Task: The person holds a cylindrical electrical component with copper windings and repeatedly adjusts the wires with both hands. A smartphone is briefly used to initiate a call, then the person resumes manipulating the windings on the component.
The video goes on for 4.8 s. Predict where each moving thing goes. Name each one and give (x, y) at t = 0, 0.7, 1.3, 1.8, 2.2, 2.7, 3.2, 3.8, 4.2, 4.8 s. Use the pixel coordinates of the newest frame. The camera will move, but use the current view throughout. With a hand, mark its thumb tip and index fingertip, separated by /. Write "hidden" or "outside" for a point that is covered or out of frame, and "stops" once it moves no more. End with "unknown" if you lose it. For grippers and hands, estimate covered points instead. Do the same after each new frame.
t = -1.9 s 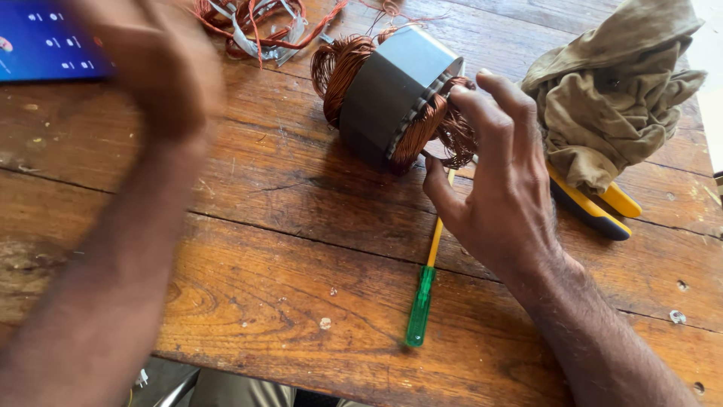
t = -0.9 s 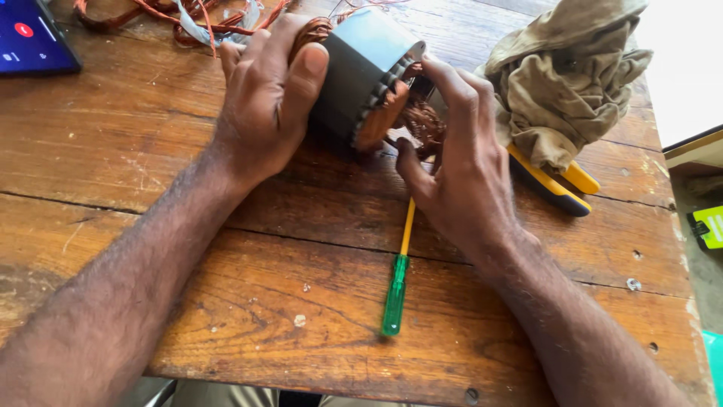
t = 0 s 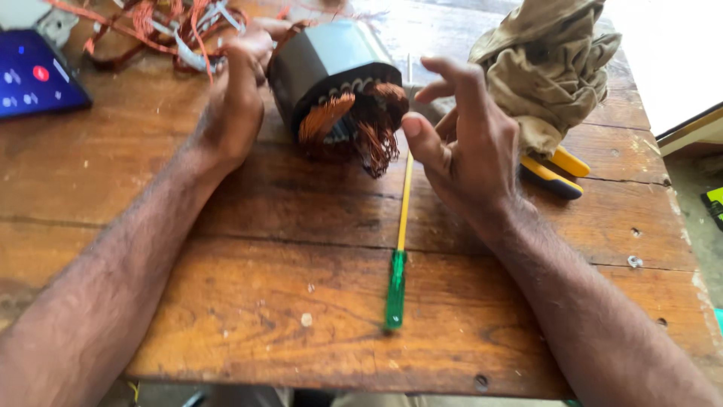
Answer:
green-handled screwdriver: (401, 242) (401, 242) (401, 242) (401, 242) (401, 242) (388, 235) stops
left hand: (255, 31)/(299, 34) (259, 39)/(303, 49) (264, 45)/(286, 49) (264, 50)/(304, 24) (275, 60)/(301, 16) (285, 56)/(303, 30) (285, 59)/(305, 33) (281, 60)/(307, 34) (283, 64)/(305, 23) (286, 54)/(308, 30)
right hand: (410, 111)/(436, 69) (374, 158)/(417, 85) (384, 156)/(408, 75) (378, 164)/(398, 95) (368, 174)/(391, 171) (384, 148)/(404, 70) (376, 153)/(397, 152) (383, 147)/(398, 142) (379, 143)/(396, 133) (379, 152)/(398, 142)

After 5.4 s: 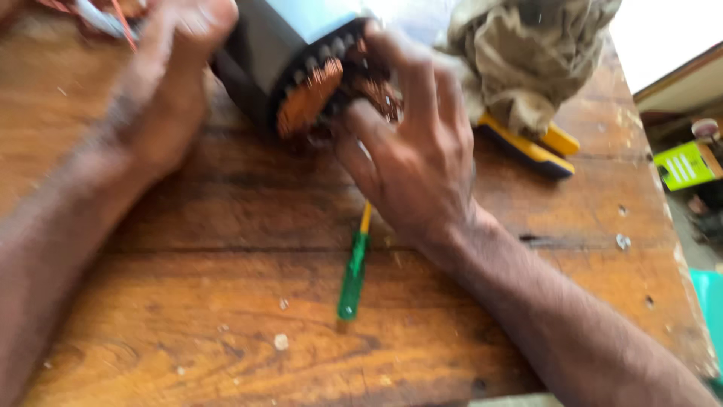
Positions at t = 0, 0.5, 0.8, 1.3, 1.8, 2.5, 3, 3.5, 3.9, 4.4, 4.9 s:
green-handled screwdriver: (364, 225) (364, 225) (364, 225) (364, 225) (364, 225) (364, 225) (377, 226) (399, 231) (392, 231) stops
left hand: (221, 6)/outside (220, 45)/(243, 28) (228, 16)/(267, 28) (219, 22)/(267, 30) (227, 22)/(270, 33) outside/(212, 31) (204, 13)/(252, 4) (205, 16)/(251, 13) (213, 14)/(262, 21) (220, 9)/(264, 25) (221, 15)/(269, 9)
right hand: (344, 119)/(360, 115) (342, 116)/(345, 93) (340, 118)/(353, 115) (353, 112)/(363, 100) (369, 108)/(366, 49) (353, 160)/(350, 128) (383, 154)/(361, 124) (343, 142)/(357, 49) (352, 136)/(382, 134) (355, 127)/(350, 58) (347, 125)/(361, 58)

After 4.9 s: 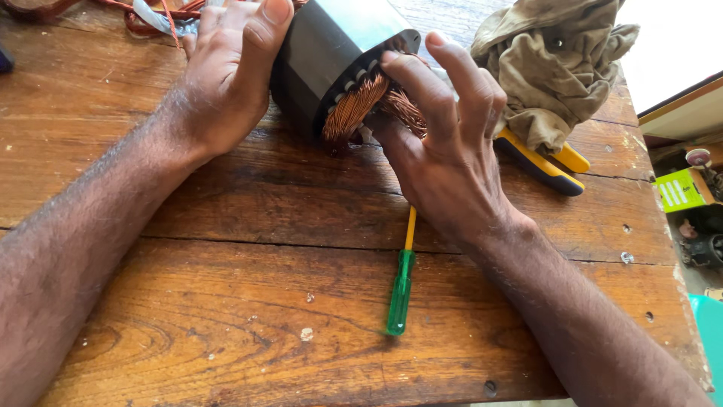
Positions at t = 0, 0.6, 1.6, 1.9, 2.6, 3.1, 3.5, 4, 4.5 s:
green-handled screwdriver: (409, 241) (396, 251) (399, 267) stops
left hand: (273, 24)/(305, 18) (275, 41)/(295, 13) (262, 15)/(284, 8) (267, 12)/(284, 6) (263, 13)/(277, 9) (264, 17)/(280, 16) (268, 14)/(282, 1) (269, 25)/(289, 14) (270, 12)/outside
right hand: (370, 132)/(395, 72) (377, 143)/(377, 100) (368, 150)/(388, 146) (368, 148)/(387, 140) (367, 154)/(385, 139) (374, 149)/(387, 135) (367, 147)/(384, 135) (373, 154)/(383, 135) (378, 155)/(383, 133)

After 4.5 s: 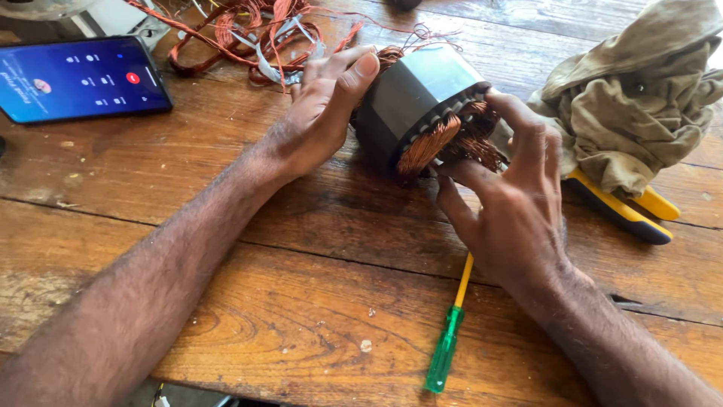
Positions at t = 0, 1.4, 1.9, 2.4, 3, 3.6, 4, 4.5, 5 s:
grey motor stator with copper windings: (423, 111) (400, 119) (398, 120) (397, 119) (399, 112) (408, 111) (407, 112) (417, 110) (415, 109)
right hand: (446, 190)/(452, 171) (444, 195)/(444, 171) (442, 193)/(440, 171) (442, 188)/(446, 176) (434, 186)/(456, 200) (437, 188)/(451, 179) (442, 183)/(458, 192) (438, 183)/(456, 179) (440, 178)/(461, 185)

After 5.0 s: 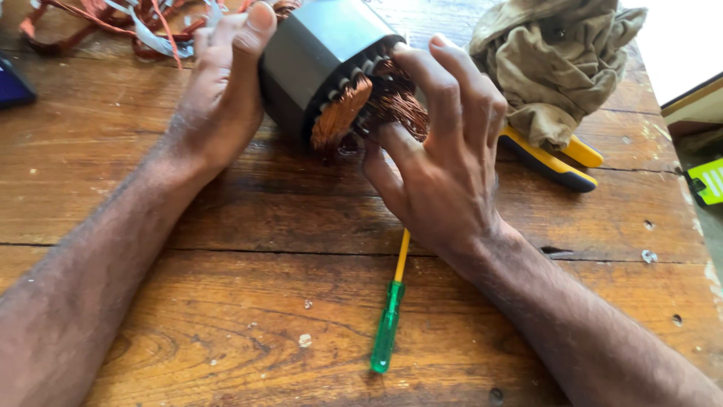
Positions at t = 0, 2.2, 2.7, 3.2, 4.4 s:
grey motor stator with copper windings: (333, 74) (337, 74) (336, 86) (335, 97) (329, 70)
crumpled khaki rag: (554, 66) (554, 66) (554, 66) (554, 66) (552, 93)
left hand: (254, 29)/(286, 55) (254, 12)/(279, 45) unknown

